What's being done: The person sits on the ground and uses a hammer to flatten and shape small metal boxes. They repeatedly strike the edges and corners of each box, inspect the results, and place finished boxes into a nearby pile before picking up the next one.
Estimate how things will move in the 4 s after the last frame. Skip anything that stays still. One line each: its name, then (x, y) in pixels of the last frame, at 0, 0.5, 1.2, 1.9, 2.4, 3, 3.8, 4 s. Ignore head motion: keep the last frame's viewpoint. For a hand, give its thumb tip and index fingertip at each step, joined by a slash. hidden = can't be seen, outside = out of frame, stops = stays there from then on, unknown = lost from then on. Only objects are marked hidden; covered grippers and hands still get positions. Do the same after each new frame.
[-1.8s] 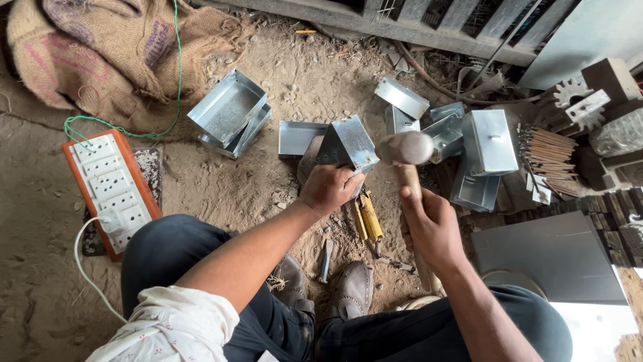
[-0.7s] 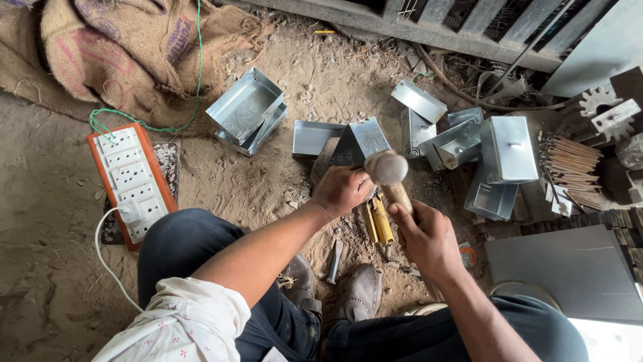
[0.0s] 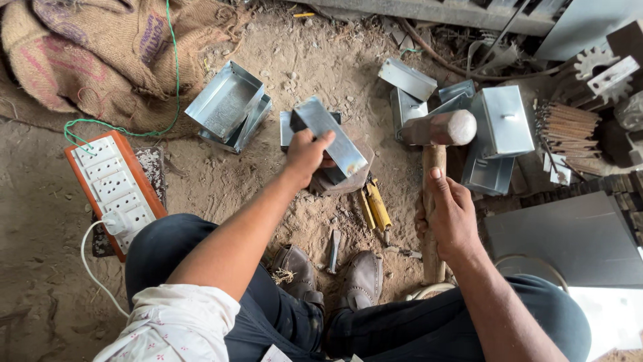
wooden-handled hammer: (435, 163) (384, 176) (401, 170) (383, 184) (382, 183) (396, 173) (374, 184) (392, 180)
left hand: (331, 132)/(332, 138) (336, 141)/(329, 145) (338, 143)/(335, 148) (338, 144)/(331, 151) (337, 144)/(335, 148) (337, 145)/(335, 148) (337, 144)/(333, 153) (336, 143)/(336, 146)
right hand: (437, 170)/(422, 192) (382, 186)/(381, 208) (400, 179)/(395, 202) (378, 188)/(382, 211) (376, 188)/(382, 206) (396, 179)/(391, 202) (373, 193)/(383, 218) (386, 186)/(387, 207)

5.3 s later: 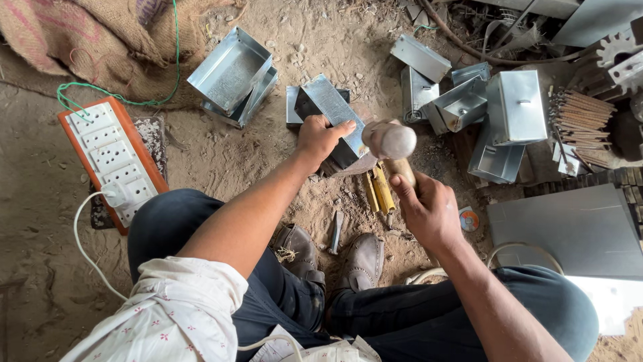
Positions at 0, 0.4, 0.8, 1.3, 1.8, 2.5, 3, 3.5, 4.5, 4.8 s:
wooden-handled hammer: (399, 169) (402, 168) (401, 162) (415, 155) (404, 162) (401, 177) (417, 158) (433, 147) (437, 160) (402, 168)
galvanized sheet-metal box: (332, 121) (333, 122) (333, 122) (335, 123) (335, 125) (331, 123) (336, 125) (335, 124) (339, 144) (336, 148)
left hand: (351, 125)/(342, 139) (352, 126)/(347, 136) (351, 126)/(343, 139) (349, 128)/(342, 138) (352, 130)/(344, 141) (353, 127)/(344, 142) (353, 128)/(345, 140) (367, 173)/(342, 156) (354, 118)/(339, 132) (349, 117)/(343, 128)
right hand: (395, 178)/(401, 201) (398, 176)/(399, 193) (399, 170)/(400, 195) (410, 161)/(405, 184) (403, 167)/(400, 194) (397, 183)/(394, 196) (417, 166)/(413, 194) (433, 155)/(423, 183) (440, 171)/(427, 195) (401, 180)/(398, 205)

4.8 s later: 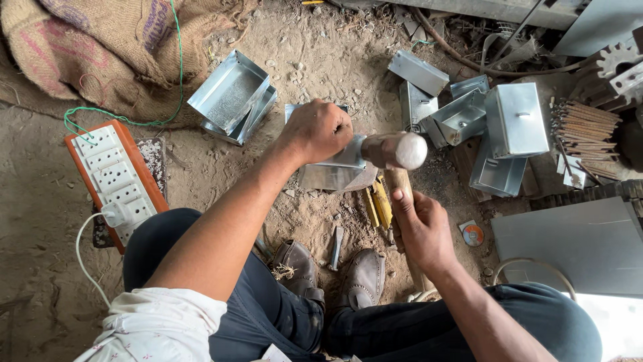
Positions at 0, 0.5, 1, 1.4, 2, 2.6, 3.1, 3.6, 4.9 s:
wooden-handled hammer: (399, 181) (400, 183) (425, 175) (418, 168) (405, 159) (430, 163) (437, 161) (437, 160) (418, 169)
galvanized sheet-metal box: (334, 161) (336, 162) (338, 160) (338, 163) (338, 163) (356, 165) (357, 154) (363, 151) (354, 145)
left hand: (346, 131)/(341, 141) (346, 129)/(341, 142) (347, 139)/(339, 148) (350, 143)/(337, 150) (353, 141)/(340, 148) (340, 134)/(331, 140) (357, 119)/(349, 134) (366, 135)/(372, 132) (360, 135)/(364, 147)
right hand: (397, 194)/(396, 219) (397, 193)/(394, 219) (424, 184)/(411, 206) (417, 178)/(406, 202) (404, 175)/(395, 199) (434, 173)/(417, 197) (440, 170)/(424, 196) (438, 171)/(423, 194) (416, 183)/(411, 211)

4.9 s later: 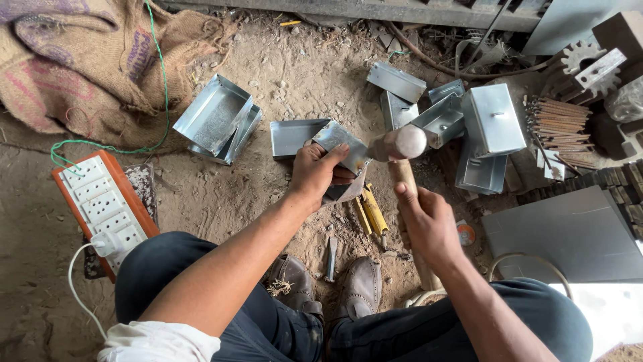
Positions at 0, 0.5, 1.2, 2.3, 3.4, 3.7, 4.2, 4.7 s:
wooden-handled hammer: (402, 174) (413, 171) (401, 183) (394, 191) (423, 187) (389, 192) (389, 196) (398, 186)
galvanized sheet-metal box: (340, 156) (345, 158) (341, 157) (342, 159) (323, 176) stops
left hand: (344, 146)/(349, 157) (347, 148)/(348, 162) (346, 147)/(346, 165) (339, 160)/(338, 182) (334, 156)/(321, 169) stops
right hand: (401, 187)/(400, 215) (412, 185)/(405, 204) (402, 192)/(409, 219) (397, 197)/(404, 229) (420, 192)/(413, 212) (392, 203)/(387, 224) (390, 204)/(387, 227) (396, 194)/(394, 222)

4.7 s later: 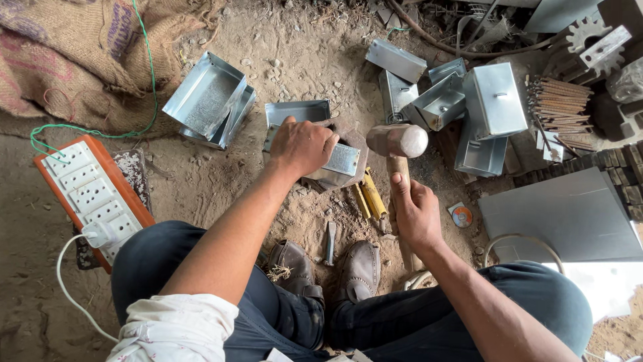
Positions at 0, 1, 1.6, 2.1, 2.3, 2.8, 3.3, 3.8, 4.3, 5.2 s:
wooden-handled hammer: (398, 168) (385, 171) (394, 164) (397, 171) (387, 207) (357, 243) (361, 248) (363, 257) stops
galvanized sheet-metal box: (318, 158) (317, 162) (315, 161) (309, 156) (337, 132) (341, 134) (339, 136) (360, 168) (396, 152) (398, 148)
left hand: (334, 138)/(322, 152) (339, 143)/(327, 152) (337, 142)/(323, 152) (331, 128)/(315, 148) (320, 94)/(316, 119) (310, 97)/(315, 105) (311, 103)/(318, 107) (374, 184)/(346, 180) (371, 167)/(348, 74) (394, 210)/(382, 103)
right hand: (395, 176)/(394, 204) (383, 180)/(382, 206) (398, 177)/(390, 202) (395, 182)/(390, 205) (384, 213)/(392, 233) (359, 252)/(380, 254) (359, 245)/(375, 249) (402, 164)/(366, 177) (429, 153)/(396, 143) (392, 172)/(381, 165)

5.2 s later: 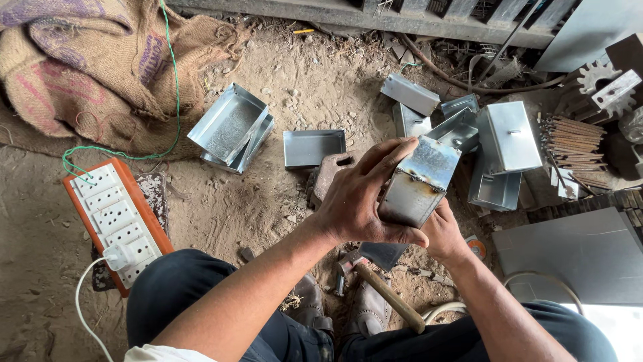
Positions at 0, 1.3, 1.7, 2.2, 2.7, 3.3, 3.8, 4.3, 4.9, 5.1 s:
galvanized sheet-metal box: (420, 181) (397, 192) (394, 187) (397, 184) (396, 184) (394, 185) (393, 184) (393, 184) (390, 178) (387, 174)
left hand: (420, 245)/(409, 140) (384, 181)/(373, 184) (377, 168)/(372, 162) (377, 165)/(372, 155) (374, 165)/(372, 152) (371, 164)/(368, 154) (370, 165)/(368, 154) (370, 164)/(369, 154) (370, 158)/(366, 148) (364, 152)/(362, 146)
right hand: (410, 203)/(398, 194) (414, 189)/(403, 195) (409, 193)/(404, 181) (413, 192)/(408, 182) (411, 193)/(408, 178) (411, 194)/(411, 175) (411, 194)/(411, 175) (410, 194)/(411, 172) stops

